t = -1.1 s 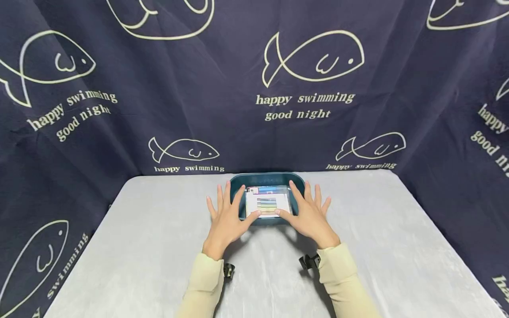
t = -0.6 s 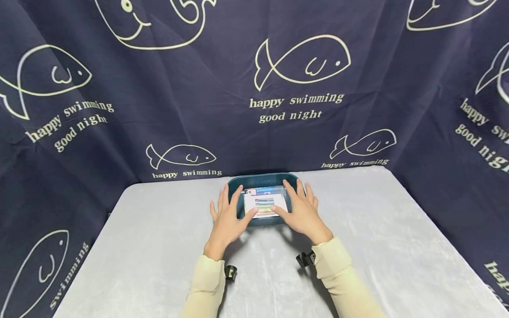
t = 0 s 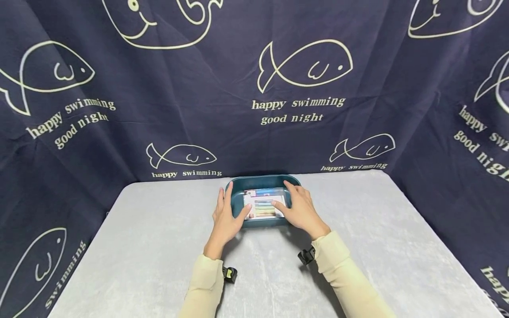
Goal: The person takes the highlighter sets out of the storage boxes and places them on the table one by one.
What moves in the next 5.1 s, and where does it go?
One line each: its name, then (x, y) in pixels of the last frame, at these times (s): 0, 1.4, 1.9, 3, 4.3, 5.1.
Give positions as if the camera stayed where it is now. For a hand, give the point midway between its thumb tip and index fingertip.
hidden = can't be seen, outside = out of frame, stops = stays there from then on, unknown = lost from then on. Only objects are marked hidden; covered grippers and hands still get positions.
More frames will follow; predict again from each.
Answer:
left hand: (245, 194) (230, 199) (237, 199) unknown

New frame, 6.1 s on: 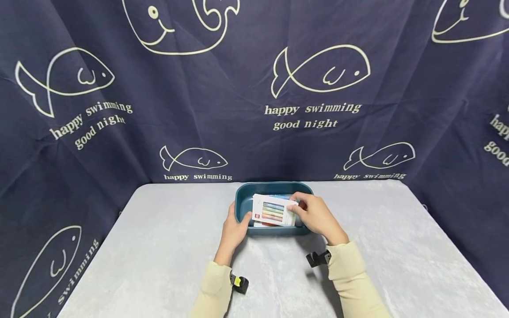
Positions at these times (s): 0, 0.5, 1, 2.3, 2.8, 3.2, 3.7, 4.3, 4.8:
white box of pastel highlighters: (274, 210) (276, 204) (280, 203) (281, 212) (280, 216) (276, 222) (278, 225) (274, 234) (270, 241)
right hand: (293, 207) (297, 203) (304, 203) (305, 219) (303, 227) (300, 233) (301, 238) (295, 248) (292, 255)

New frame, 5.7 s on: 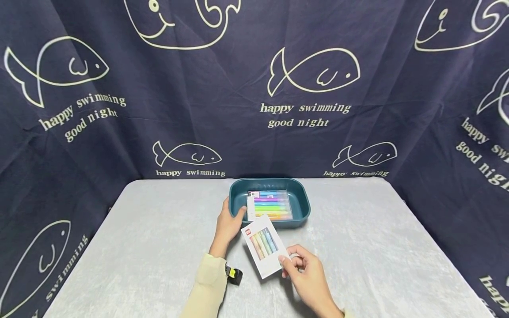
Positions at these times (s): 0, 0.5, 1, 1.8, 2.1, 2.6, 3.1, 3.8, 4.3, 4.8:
white box of pastel highlighters: (265, 246) (263, 251) (262, 255) (262, 256) (262, 257) (261, 259) stops
right hand: (285, 259) (282, 266) (280, 271) (278, 274) (278, 275) (276, 279) (277, 280) (278, 280) (279, 274) (282, 267)

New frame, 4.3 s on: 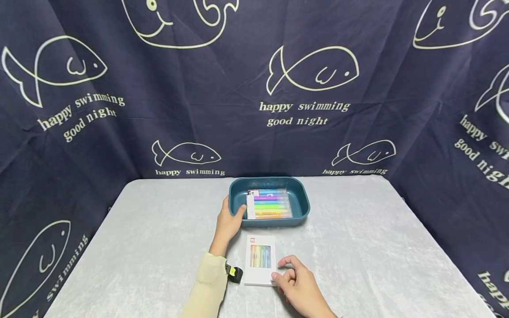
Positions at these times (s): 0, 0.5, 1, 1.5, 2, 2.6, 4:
right hand: (279, 272) (282, 265) (285, 258) (286, 255) (290, 252) (291, 250) (294, 220)

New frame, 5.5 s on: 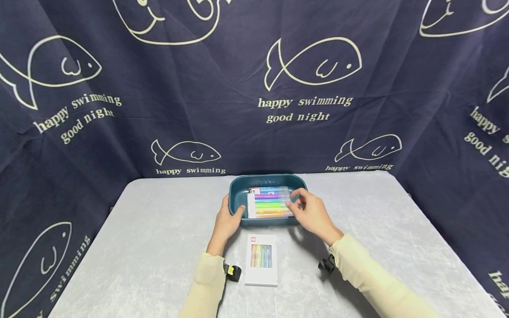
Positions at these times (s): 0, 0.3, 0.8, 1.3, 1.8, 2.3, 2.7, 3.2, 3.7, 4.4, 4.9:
right hand: (293, 202) (293, 199) (289, 197) (289, 195) (287, 192) (286, 195) (286, 197) stops

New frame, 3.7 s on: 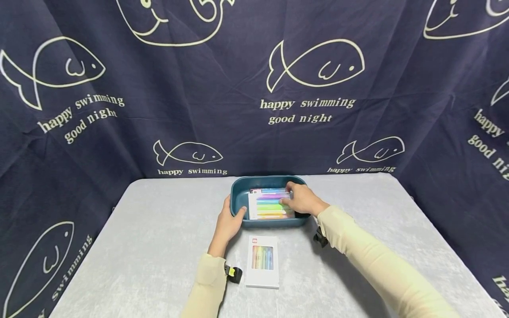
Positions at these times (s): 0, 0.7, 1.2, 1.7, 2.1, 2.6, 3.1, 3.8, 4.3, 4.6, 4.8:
clear case of neon highlighters: (271, 206) (271, 207) (271, 206) (271, 207) (271, 208) (272, 205) (275, 202) (278, 198) (281, 195) stops
right hand: (288, 198) (289, 199) (289, 201) (291, 202) (290, 203) (291, 201) (295, 197) (300, 192) (302, 190) stops

